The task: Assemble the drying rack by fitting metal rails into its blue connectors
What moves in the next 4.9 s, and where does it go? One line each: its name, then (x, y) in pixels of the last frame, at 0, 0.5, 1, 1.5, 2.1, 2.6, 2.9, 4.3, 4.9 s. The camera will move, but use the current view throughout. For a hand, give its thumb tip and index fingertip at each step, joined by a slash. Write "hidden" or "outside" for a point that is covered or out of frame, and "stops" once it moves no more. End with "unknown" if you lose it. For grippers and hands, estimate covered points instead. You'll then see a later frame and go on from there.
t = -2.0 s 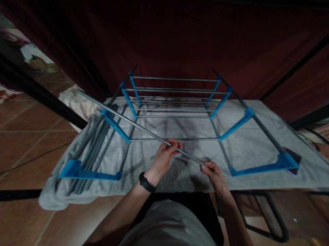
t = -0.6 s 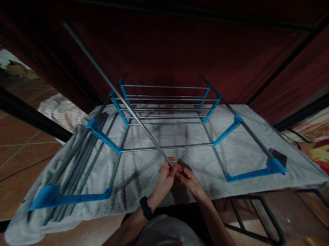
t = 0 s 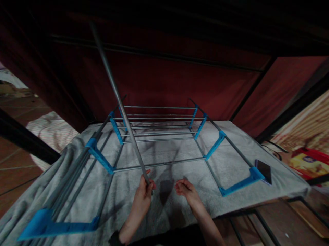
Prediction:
gray metal rail: (126, 121) (161, 132) (179, 161) (179, 172) (171, 176) (168, 175) (168, 174) (167, 174) (163, 177)
left hand: (152, 183)/(150, 173) (145, 191)/(145, 182) (143, 204)/(143, 197) (133, 209)/(137, 202) (128, 196)/(130, 189) (131, 189)/(131, 185) (135, 183)/(138, 179) (158, 180)/(160, 178) (153, 183)/(153, 180)
right hand: (179, 182)/(177, 185) (181, 171)/(179, 174) (193, 158)/(187, 159) (201, 154)/(200, 155) (206, 163)/(206, 163) (202, 167)/(203, 167) (201, 170)/(201, 169) (198, 168)/(199, 168) (201, 168)/(202, 167)

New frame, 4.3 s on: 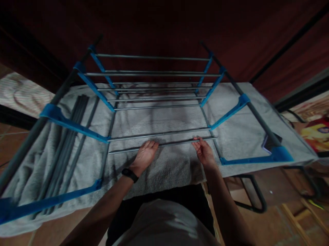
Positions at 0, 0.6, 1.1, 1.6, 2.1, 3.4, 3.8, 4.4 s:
gray metal rail: (166, 144) (161, 147) (167, 149) (167, 149) (170, 150) (167, 146) (167, 146) (170, 144)
left hand: (156, 149)/(158, 147) (150, 153)/(150, 149) (140, 160)/(140, 155) (131, 163)/(131, 157) (125, 165)/(122, 161) unknown
right hand: (200, 139)/(200, 139) (204, 140)/(204, 139) (212, 137)/(212, 137) (218, 134)/(217, 136) (221, 136)/(221, 137) (212, 136)/(213, 136) (208, 136)/(209, 137) (204, 137)/(206, 137)

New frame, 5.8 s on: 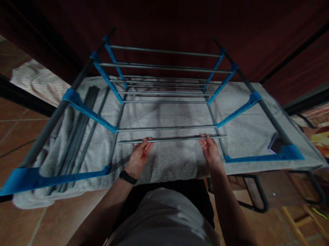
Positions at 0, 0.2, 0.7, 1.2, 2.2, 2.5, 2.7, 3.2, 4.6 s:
gray metal rail: (174, 139) (173, 138) (173, 139) (173, 139) (172, 139) (173, 140) (173, 139) (173, 141) (166, 142)
left hand: (147, 141)/(145, 141) (147, 140)/(145, 140) (146, 140)/(144, 141) (125, 139)/(130, 138) (136, 137)/(135, 137) (147, 138)/(146, 137) (153, 138)/(153, 137) (153, 140)/(153, 138) (120, 139)/(122, 139)

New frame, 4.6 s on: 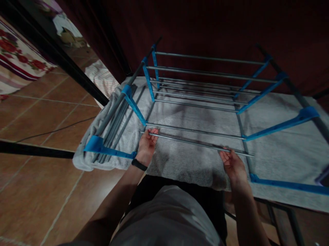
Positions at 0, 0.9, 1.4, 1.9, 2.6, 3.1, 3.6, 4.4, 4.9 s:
gray metal rail: (188, 142) (185, 143) (183, 142) (182, 142) (175, 140) (165, 137) (167, 138) (184, 143) (186, 141)
left hand: (148, 131)/(150, 130) (159, 133)/(159, 134) (161, 133)/(160, 133) (164, 134)/(162, 134) (174, 137)/(172, 135) (181, 140)/(180, 137) (186, 143)/(186, 140) (177, 141)/(177, 138) (165, 134)/(164, 133)
right hand: (230, 149)/(230, 150) (240, 162)/(245, 161) (238, 162)/(243, 160) (235, 161)/(240, 159) (232, 158)/(234, 155) (223, 155)/(224, 155) (222, 151)/(222, 152) (218, 151)/(219, 152) (238, 155)/(239, 155)

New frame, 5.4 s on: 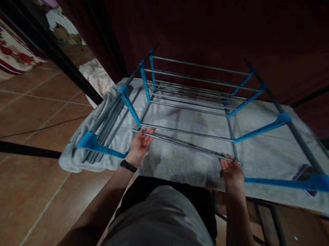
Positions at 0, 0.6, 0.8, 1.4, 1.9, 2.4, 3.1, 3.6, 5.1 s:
gray metal rail: (180, 143) (178, 143) (178, 143) (178, 143) (178, 144) (178, 139) (175, 126) (159, 113) (190, 83)
left hand: (144, 131)/(144, 130) (135, 130)/(137, 129) (136, 131)/(136, 131) (132, 131)/(134, 132) (138, 129)/(140, 128) (144, 119)/(145, 120) (158, 108)/(158, 107) (172, 116)/(170, 112) (171, 132)/(172, 137)
right hand: (232, 160)/(231, 159) (233, 158)/(232, 157) (233, 158)/(232, 157) (230, 157)/(235, 157) (232, 163)/(236, 162) (233, 163)/(236, 163) (222, 163)/(222, 161) (196, 157)/(195, 157) (195, 149)/(194, 148)

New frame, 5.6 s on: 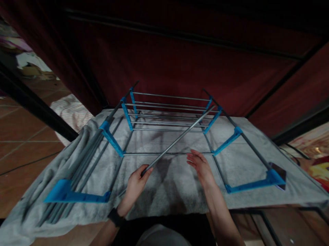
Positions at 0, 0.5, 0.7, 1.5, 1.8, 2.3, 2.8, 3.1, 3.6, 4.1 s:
gray metal rail: (171, 146) (169, 155) (169, 159) (171, 164) (174, 166) (171, 169) (172, 169) stops
left hand: (153, 169)/(152, 170) (149, 170)/(148, 168) (146, 171)/(145, 168) (146, 174)/(147, 170) (149, 175)/(149, 171) (145, 176)/(146, 174) (149, 174)/(151, 170) (148, 175)/(149, 171) (141, 172)/(143, 167) (140, 172)/(143, 167)
right hand: (193, 155)/(193, 153) (204, 144)/(206, 141) (207, 146)/(209, 143) (221, 153)/(221, 152) (224, 154)/(222, 154) (222, 161)/(222, 163) (217, 166)/(218, 165) (218, 166)/(219, 167) (218, 166)/(219, 166) (215, 166)/(216, 166)

